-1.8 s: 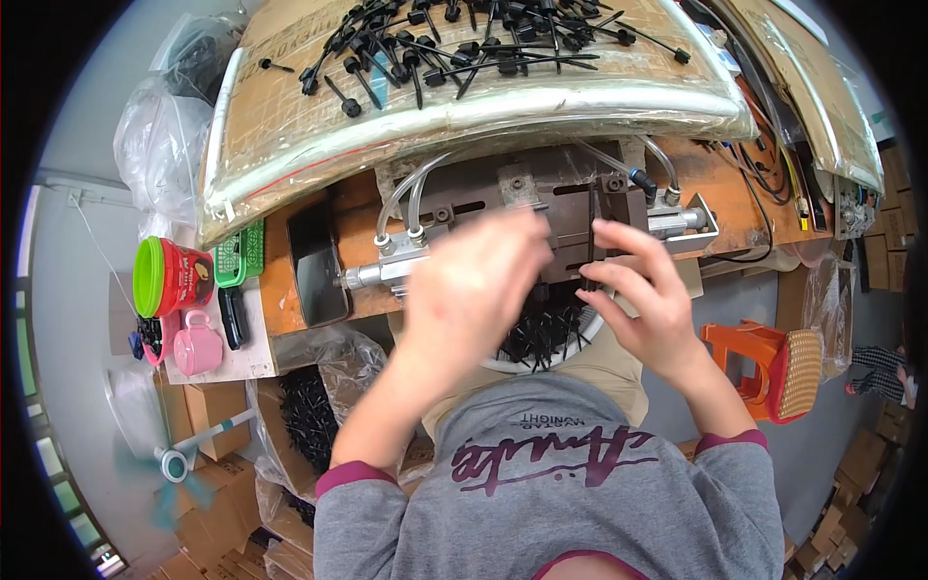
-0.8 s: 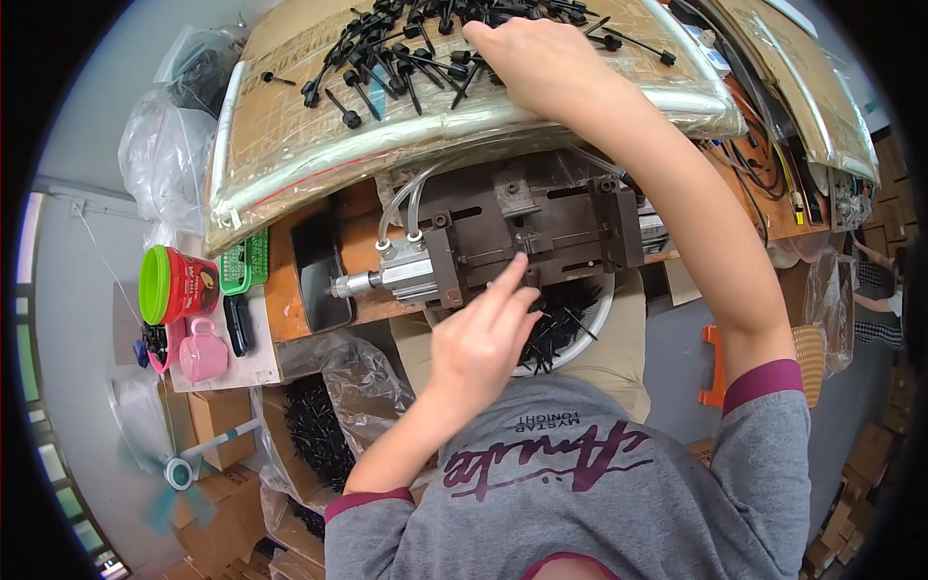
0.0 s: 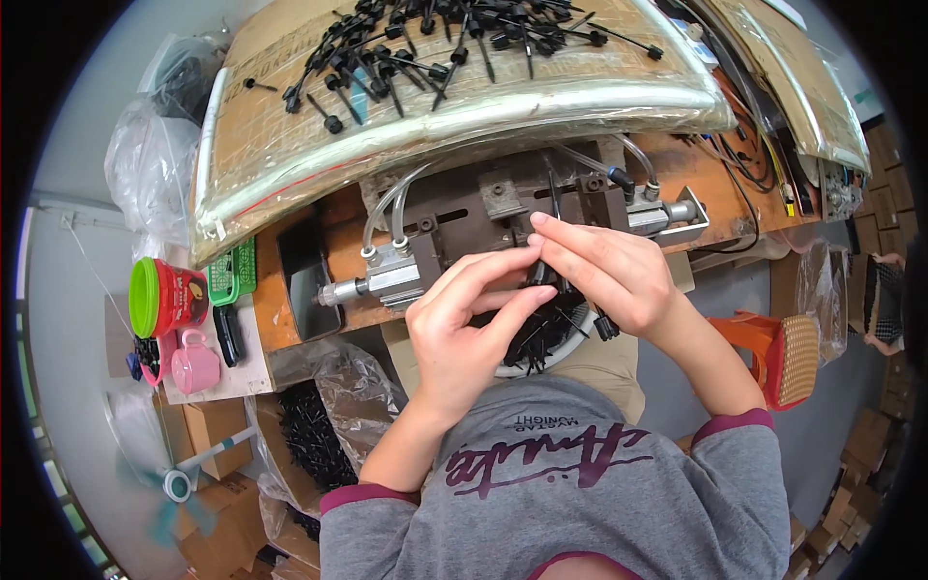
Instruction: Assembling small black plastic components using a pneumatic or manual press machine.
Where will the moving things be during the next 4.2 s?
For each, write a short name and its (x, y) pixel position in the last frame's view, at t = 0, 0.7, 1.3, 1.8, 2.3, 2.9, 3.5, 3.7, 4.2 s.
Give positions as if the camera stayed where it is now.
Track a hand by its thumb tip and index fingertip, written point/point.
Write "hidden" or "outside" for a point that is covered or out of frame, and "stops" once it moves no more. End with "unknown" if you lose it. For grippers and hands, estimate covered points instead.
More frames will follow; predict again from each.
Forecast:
black plastic stem with knob: (548, 239) (511, 240) (509, 239) hidden hidden hidden hidden hidden hidden
black plastic stem with knob: (603, 322) (595, 325) (610, 300) (549, 261) (502, 234) hidden hidden hidden hidden
black plastic stem with knob: hidden hidden hidden hidden (449, 64) (456, 141) (464, 249) (476, 263) (515, 237)
left hand: (538, 295)/(527, 252) (542, 315)/(536, 282) (522, 314)/(527, 289) (496, 208)/(489, 182) (426, 73)/(420, 54) (385, 215)/(386, 177) (481, 327)/(483, 292) (488, 328)/(490, 293) (525, 314)/(523, 293)
right hand: (566, 272)/(549, 236) (590, 282)/(586, 261) (571, 310)/(573, 237) (555, 304)/(559, 283) (511, 304)/(518, 301) (481, 301)/(492, 295) (524, 306)/(526, 298) (529, 312)/(530, 301) (515, 26)/(543, 12)

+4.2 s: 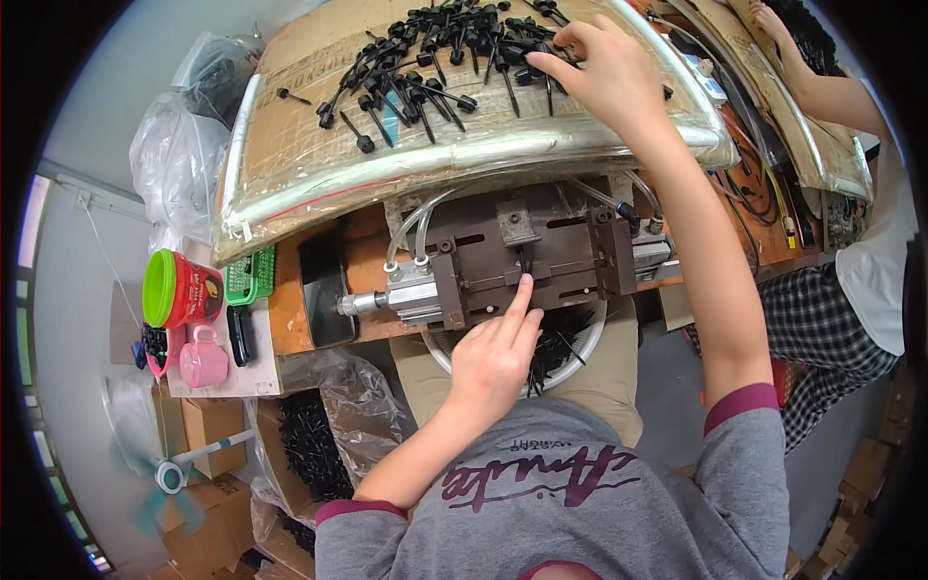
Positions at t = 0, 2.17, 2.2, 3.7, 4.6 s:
black plastic stem with knob: hidden hidden hidden (504, 175) (524, 268)
pair of black plastic stems: hidden hidden hidden (615, 214) (631, 260)
left hand: (531, 337)/(530, 316) (511, 303)/(511, 269) (511, 309)/(511, 276) (525, 237)/(525, 202) (533, 338)/(534, 317)
right hand: (534, 64)/(560, 51) (543, 332)/(542, 320) (543, 332)/(542, 318) (588, 190)/(568, 165) (626, 238)/(614, 211)

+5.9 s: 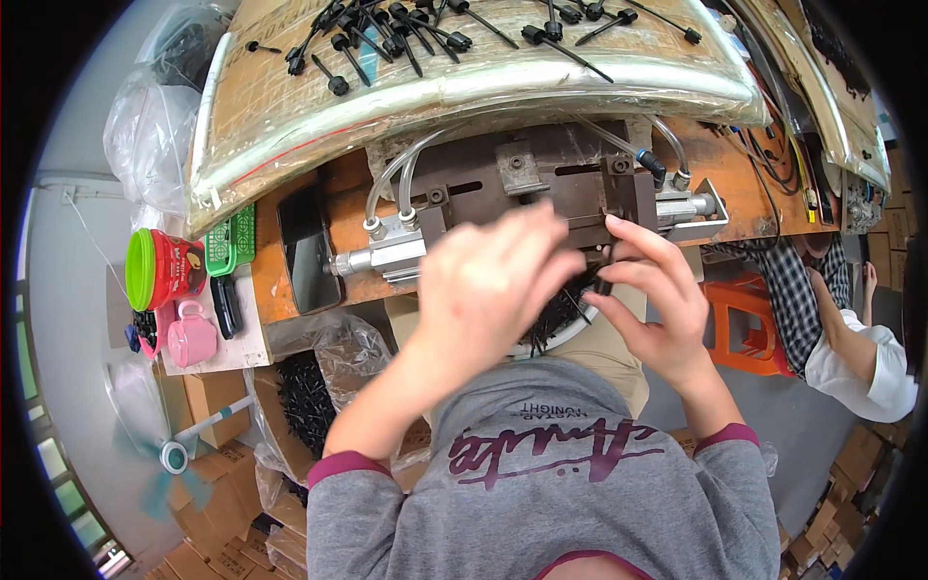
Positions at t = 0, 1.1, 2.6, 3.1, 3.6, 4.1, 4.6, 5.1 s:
black plastic stem with knob: hidden hidden (495, 216) (529, 248) (530, 215) hidden hidden hidden
bunch of black plastic stems: hidden (561, 25) (595, 56) (679, 194) (620, 226) (610, 214) (640, 236) (629, 247)
black plastic stem with knob: hidden hidden hidden hidden hidden (544, 250) (529, 220) (528, 228)
left hand: (558, 250)/(552, 222) (530, 302)/(532, 279) (511, 245)/(512, 155) (542, 310)/(539, 285) (542, 291)/(541, 267) (549, 319)/(550, 291) (547, 302)/(547, 272) (542, 314)/(548, 288)
right hand: (594, 295)/(608, 270) (582, 3)/outside (598, 72)/(555, 15) (642, 185)/(647, 162) (625, 262)/(611, 240) (613, 258)/(606, 244) (633, 227)/(632, 228) (621, 228)/(615, 225)

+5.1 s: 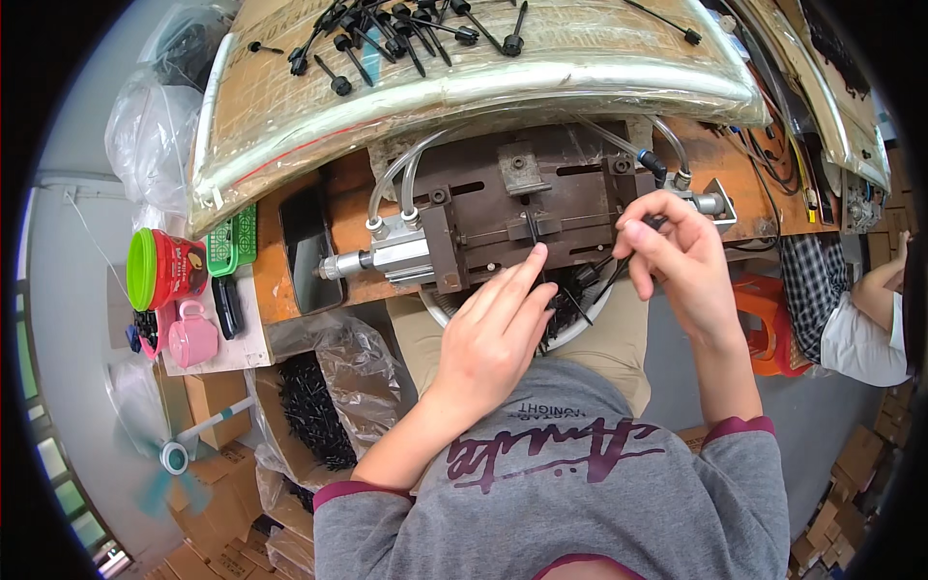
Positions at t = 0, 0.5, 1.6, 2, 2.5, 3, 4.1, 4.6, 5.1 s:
bunch of black plastic stems: (632, 246) (612, 283) hidden hidden hidden hidden hidden hidden hidden
black plastic stem with knob: (516, 32) (516, 32) (516, 32) (526, 35) (536, 145) (539, 224) hidden hidden hidden
bunch of black plastic stems: hidden hidden hidden hidden hidden (502, 41) outside (646, 26) (660, 129)
black plastic stem with knob: hidden hidden hidden hidden hidden hidden (562, 41) (541, 223) (535, 216)
left hand: (545, 313)/(552, 287) (569, 323)/(581, 279) (546, 87)/(543, 59) (538, 72)/(523, 49) (532, 305)/(530, 272) (548, 299)/(546, 277) (571, 81)/(559, 38) (549, 298)/(548, 277) (545, 282)/(542, 267)
right hand: (625, 228)/(619, 225) (632, 227)/(619, 229) (573, 299)/(573, 279) (552, 296)/(551, 280) (381, 41)/(408, 12) (536, 26)/(508, 16) outside (651, 24)/(650, 22) (665, 133)/(627, 111)

